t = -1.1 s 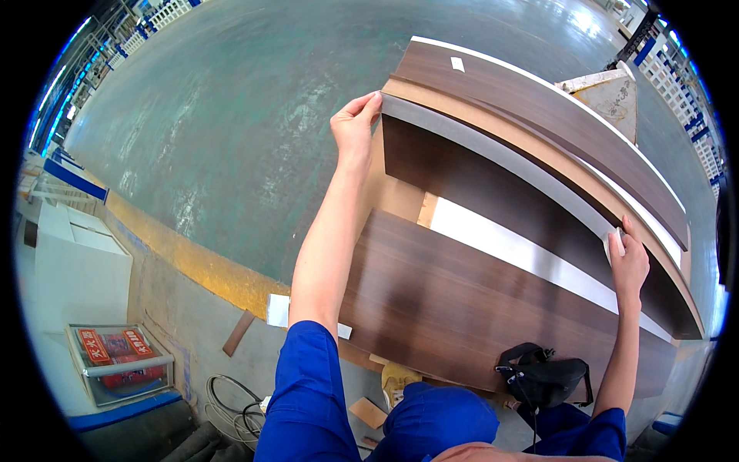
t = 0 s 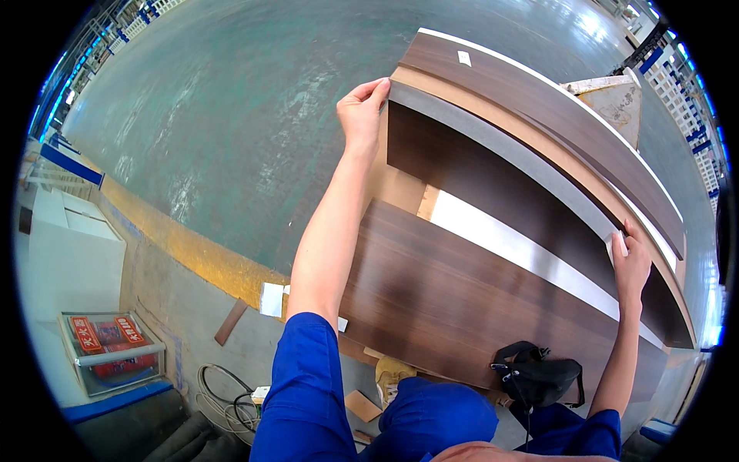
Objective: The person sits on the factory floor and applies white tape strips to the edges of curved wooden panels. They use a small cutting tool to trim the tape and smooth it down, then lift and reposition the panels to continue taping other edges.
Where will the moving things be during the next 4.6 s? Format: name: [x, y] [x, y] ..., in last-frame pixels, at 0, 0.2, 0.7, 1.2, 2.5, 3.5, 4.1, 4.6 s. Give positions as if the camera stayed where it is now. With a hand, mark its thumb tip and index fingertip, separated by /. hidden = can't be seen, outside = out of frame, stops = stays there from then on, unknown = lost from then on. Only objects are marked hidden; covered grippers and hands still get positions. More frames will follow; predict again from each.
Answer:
left hand: [385, 82]/[386, 79] [385, 82]/[386, 80] [386, 80]/[387, 80] [386, 79]/[386, 76] [359, 55]/[400, 73] [410, 102]/[402, 78] [407, 90]/[405, 80] [388, 78]/[400, 78]

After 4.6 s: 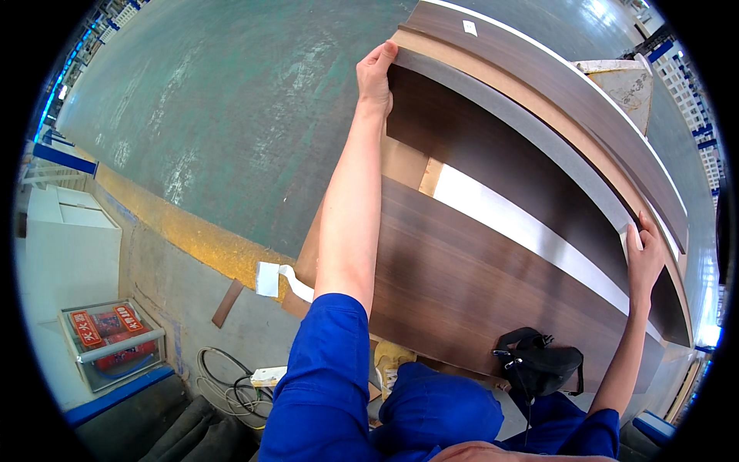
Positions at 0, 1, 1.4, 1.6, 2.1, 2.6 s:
left hand: [387, 41]/[401, 43] [393, 48]/[400, 43] [397, 51]/[390, 42] [408, 74]/[399, 62] [435, 93]/[431, 84] [457, 110]/[451, 99]

